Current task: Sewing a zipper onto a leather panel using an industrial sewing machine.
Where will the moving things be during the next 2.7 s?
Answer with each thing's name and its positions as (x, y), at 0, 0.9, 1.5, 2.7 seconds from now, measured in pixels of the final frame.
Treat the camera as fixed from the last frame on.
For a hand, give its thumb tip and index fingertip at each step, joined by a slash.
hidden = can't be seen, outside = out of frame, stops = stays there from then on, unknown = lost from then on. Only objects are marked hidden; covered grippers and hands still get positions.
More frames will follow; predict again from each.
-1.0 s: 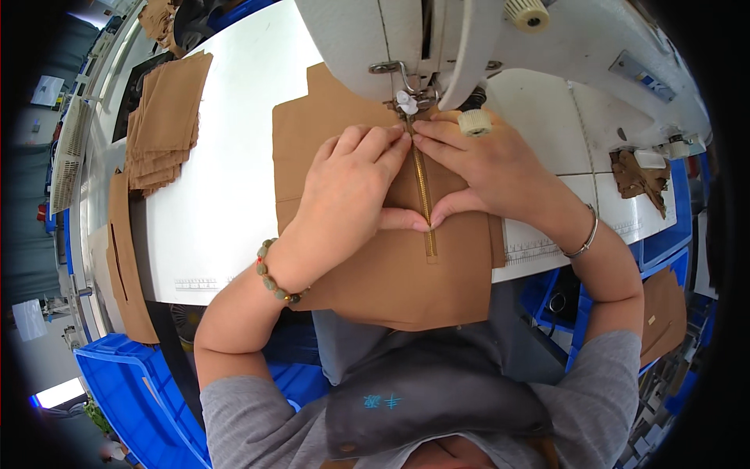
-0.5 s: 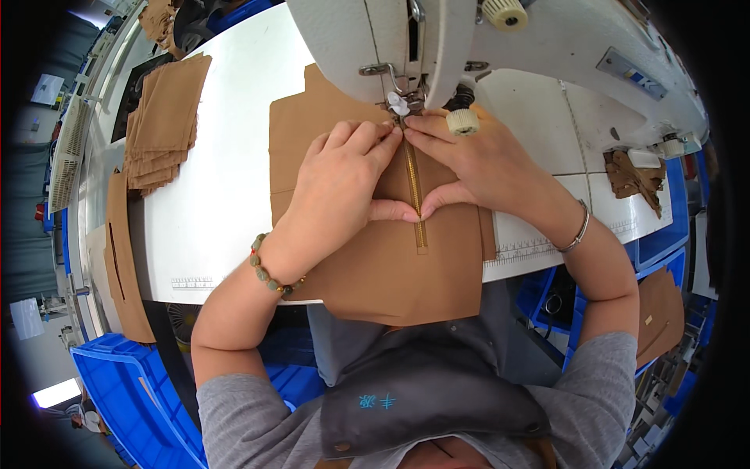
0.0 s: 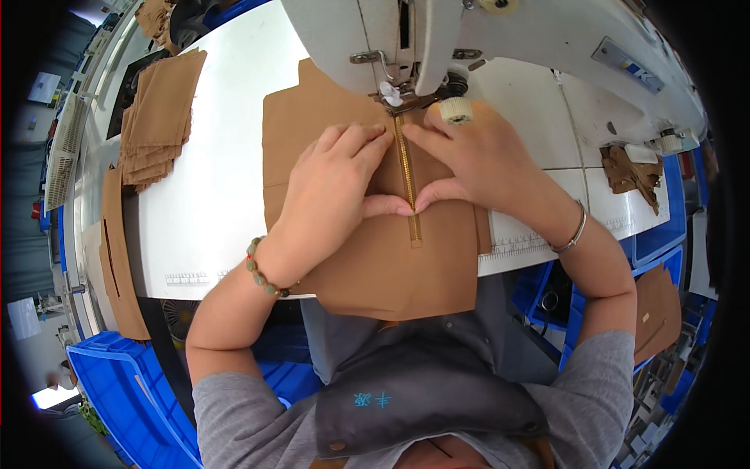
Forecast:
brown leather panel with gold zipper: (375, 195) (375, 189) (369, 158) (364, 131)
left hand: (403, 213)/(387, 135) (402, 236)/(396, 158) (400, 192)/(387, 122) (365, 196)/(369, 171)
right hand: (423, 207)/(422, 139) (431, 247)/(417, 173) (420, 204)/(412, 132) (480, 118)/(485, 114)

